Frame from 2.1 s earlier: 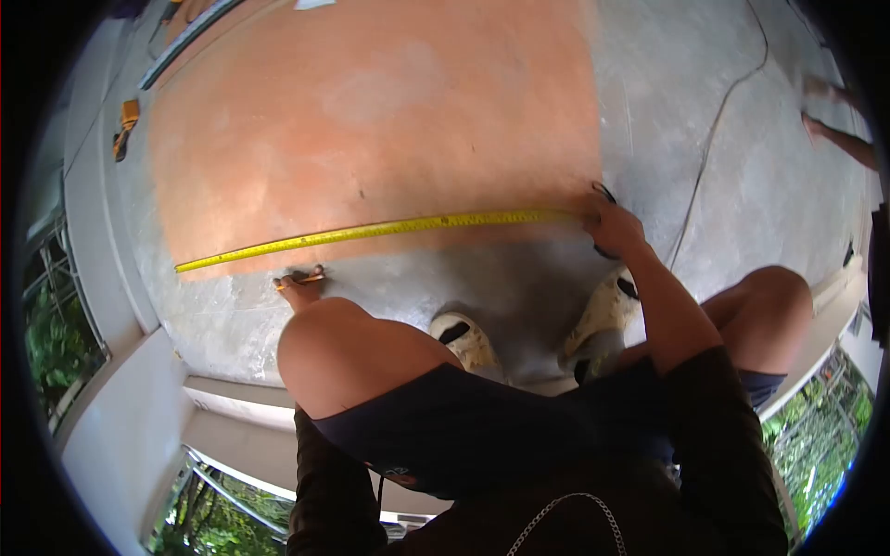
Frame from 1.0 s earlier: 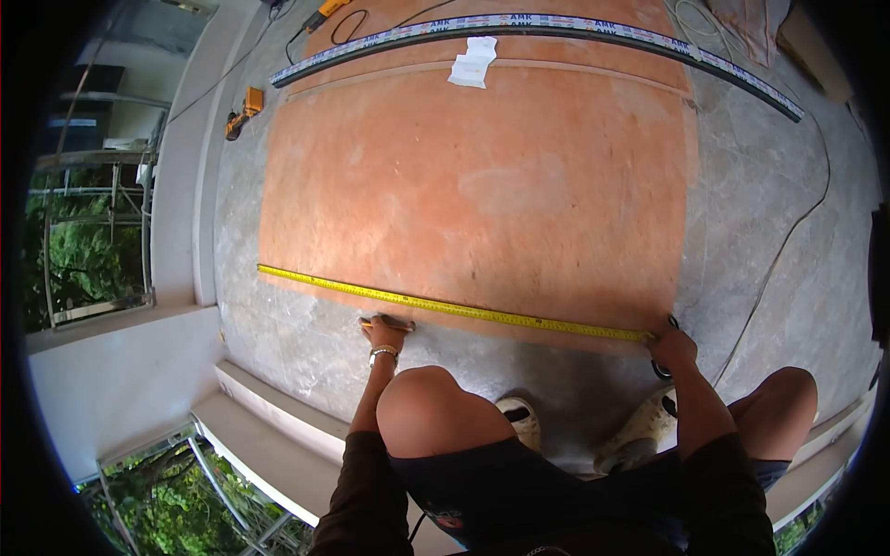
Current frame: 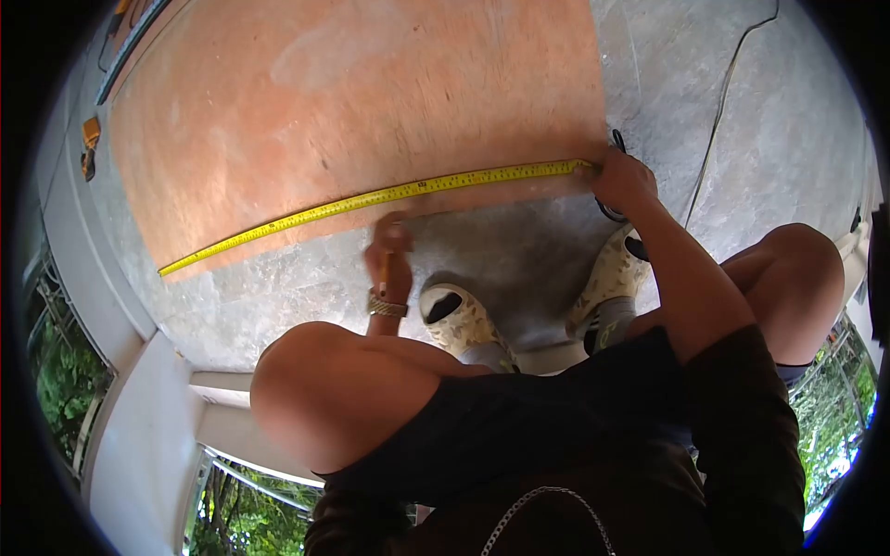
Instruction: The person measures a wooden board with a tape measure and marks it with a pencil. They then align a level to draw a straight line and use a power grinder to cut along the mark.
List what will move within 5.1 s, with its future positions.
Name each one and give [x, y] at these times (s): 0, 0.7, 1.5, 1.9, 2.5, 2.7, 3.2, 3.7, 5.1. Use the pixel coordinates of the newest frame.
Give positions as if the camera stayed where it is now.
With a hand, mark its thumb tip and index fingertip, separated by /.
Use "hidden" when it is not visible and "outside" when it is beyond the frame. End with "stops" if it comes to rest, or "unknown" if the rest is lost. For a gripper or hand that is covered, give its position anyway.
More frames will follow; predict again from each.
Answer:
yellow tape measure: [606, 175] [608, 174] [607, 174] [608, 173] [608, 173] [608, 172] [606, 174] [608, 174] [684, 61]
orange pencil: [384, 267] [470, 212] [480, 224] [481, 224] [483, 223] [483, 221] [482, 223] [439, 226] hidden
left hand: [400, 231]/[399, 226] [501, 197]/[497, 193] [501, 197]/[499, 194] [504, 198]/[499, 196] [505, 197]/[500, 195] [505, 196]/[500, 194] [503, 198]/[500, 197] [451, 206]/[447, 204] unknown

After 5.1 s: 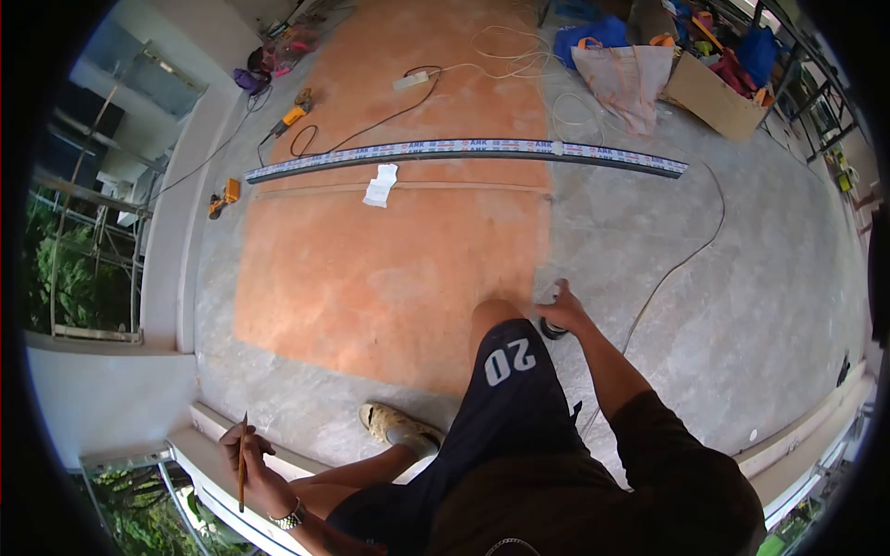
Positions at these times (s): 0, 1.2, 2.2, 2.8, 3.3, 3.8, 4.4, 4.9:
yellow tape measure: [553, 325] [604, 351] stops
orange pencil: [242, 461] [327, 193] hidden hidden [729, 549] hidden hidden [452, 415]
orange spirit level: [706, 32] [706, 32] [710, 22] outside [776, 14] [426, 502] [421, 422] [478, 318]
left hand: [246, 441]/[246, 430] [387, 224]/[383, 220] [586, 342]/[566, 367] [711, 207]/[703, 238] [822, 433]/[756, 408] outside [399, 536]/[388, 532] [460, 409]/[453, 409]
right hand: [533, 313]/[560, 283] [653, 255]/[667, 251] [684, 35]/[683, 39] outside [766, 485]/[727, 426] [509, 526]/[497, 531] [487, 324]/[503, 335] [493, 274]/[506, 272]

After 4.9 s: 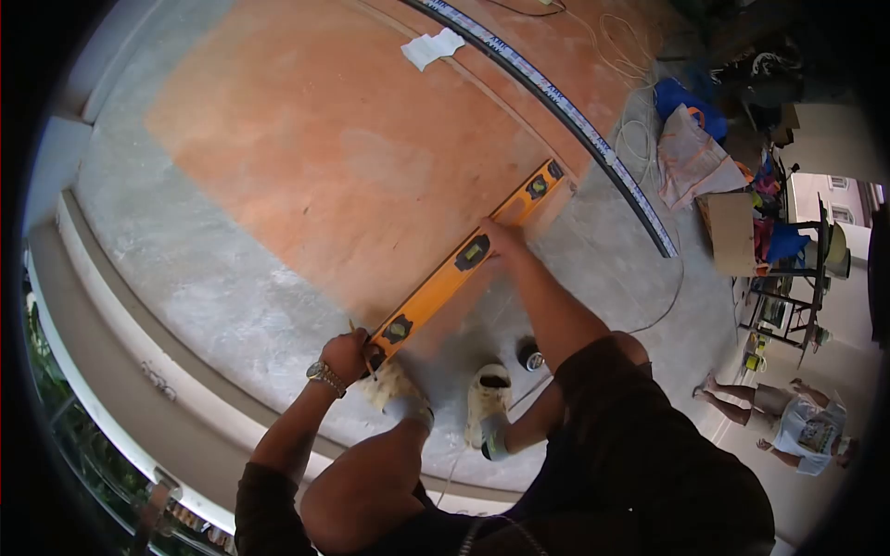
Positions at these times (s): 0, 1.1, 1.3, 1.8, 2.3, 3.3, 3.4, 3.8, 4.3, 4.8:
orange spirit level: [464, 261] [445, 254] [445, 254] [476, 243] [481, 241] [477, 243] [477, 242] [476, 240] [463, 243] [443, 252]
left hand: [376, 349]/[366, 345] [386, 334]/[374, 335] [387, 334]/[375, 335] [387, 332]/[374, 327] [393, 331]/[376, 328] [393, 335]/[374, 335] [390, 333]/[374, 334] [384, 329]/[376, 330] [386, 331]/[375, 335] [384, 333]/[373, 338]
right hand: [486, 218]/[493, 224] [493, 206]/[493, 213] [493, 208]/[492, 214] [473, 222]/[474, 227] [464, 240]/[470, 243] [463, 239]/[466, 241] [465, 239]/[468, 243] [465, 239]/[470, 243] [470, 240]/[475, 243] [493, 210]/[493, 219]

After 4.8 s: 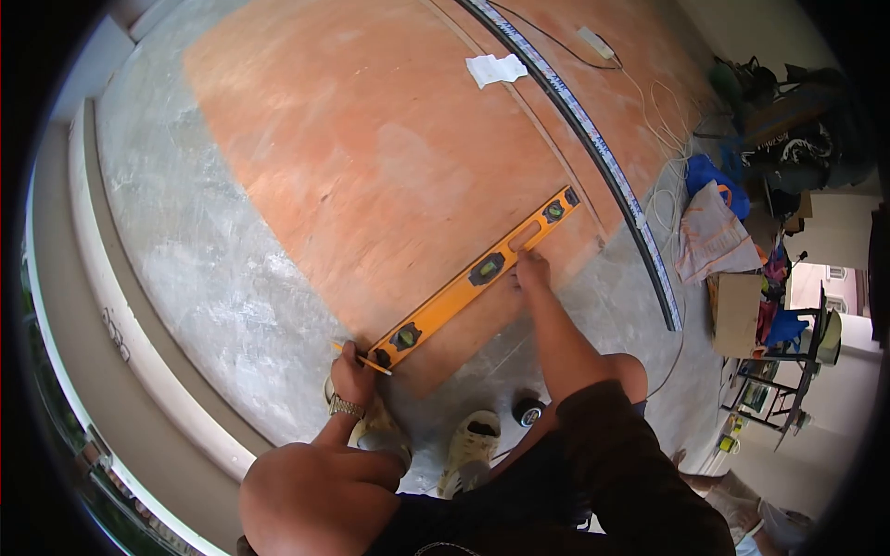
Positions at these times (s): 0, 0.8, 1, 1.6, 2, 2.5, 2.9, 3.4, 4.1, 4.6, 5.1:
left hand: [378, 354]/[364, 357] [376, 352]/[363, 356] [376, 352]/[363, 355] [381, 354]/[368, 354] [385, 355]/[377, 349] [385, 356]/[377, 355] [387, 354]/[379, 354] [387, 352]/[381, 351] stops
right hand: [520, 250]/[518, 258] [528, 241]/[528, 252] [529, 240]/[526, 251] [533, 237]/[528, 247] [535, 237]/[529, 247] stops

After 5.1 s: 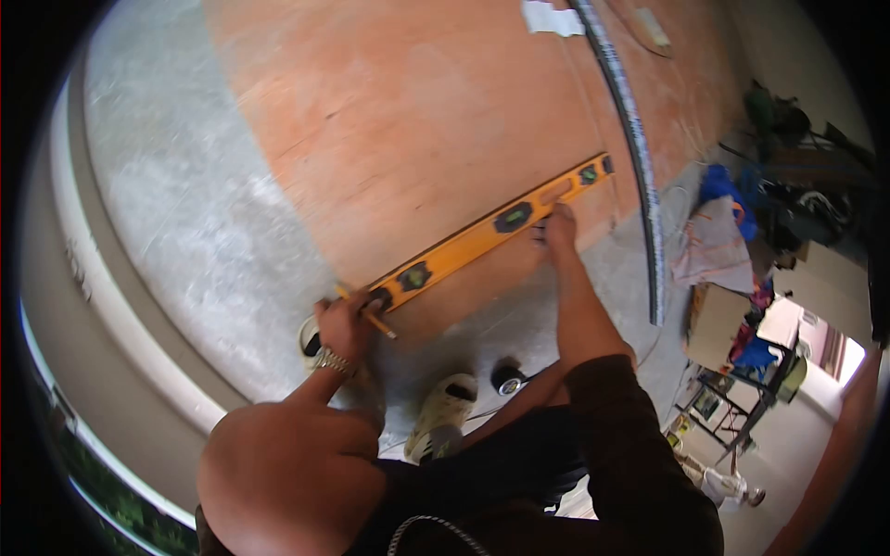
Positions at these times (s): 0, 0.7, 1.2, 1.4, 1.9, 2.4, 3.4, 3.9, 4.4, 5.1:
orange pencil: [366, 311] [366, 315] [367, 314] [367, 315] [366, 315] [367, 315] [599, 136] [598, 150] [486, 202] [343, 300]
orange spirit level: [501, 225] [501, 224] [502, 224] [502, 225] [501, 224] [502, 223] [526, 211] [528, 209] [518, 214] [497, 225]
left hand: [381, 304]/[375, 301] [379, 304]/[368, 305] [379, 305]/[369, 303] [379, 304]/[370, 304] [379, 304]/[370, 303] [379, 305]/[369, 302] [606, 146]/[607, 139] [606, 157]/[604, 150] [500, 204]/[507, 199] [348, 304]/[365, 287]
right hand: [561, 198]/[548, 210] [562, 201]/[550, 211] [562, 201]/[550, 211] [562, 201]/[550, 211] [558, 204]/[555, 214] [493, 235]/[546, 201] stops

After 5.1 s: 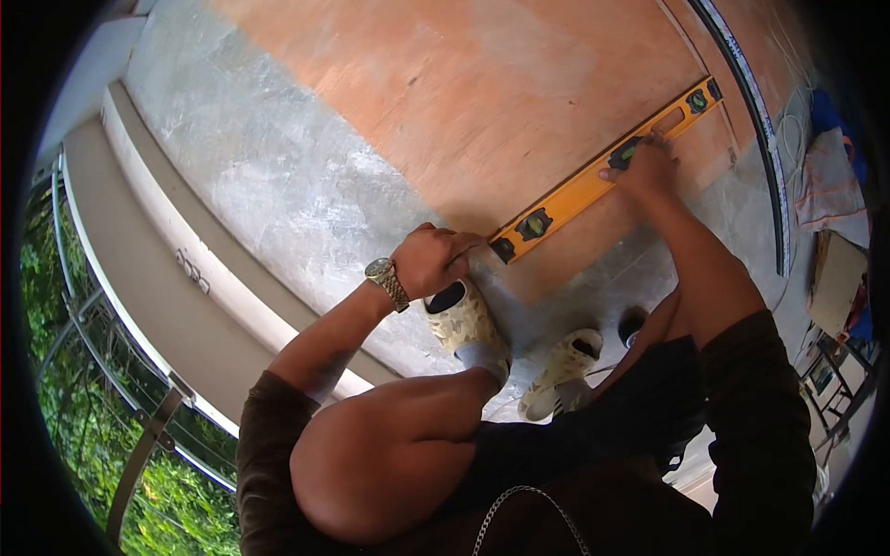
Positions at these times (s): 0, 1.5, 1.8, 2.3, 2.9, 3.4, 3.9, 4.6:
orange spirit level: [612, 164] [601, 175] [597, 180] stops
left hand: [464, 260]/[480, 240] [492, 255]/[480, 260] [489, 260]/[483, 260] [483, 262]/[475, 265] stops
right hand: [610, 175]/[652, 135] [603, 177]/[652, 135] [596, 182]/[647, 140] stops

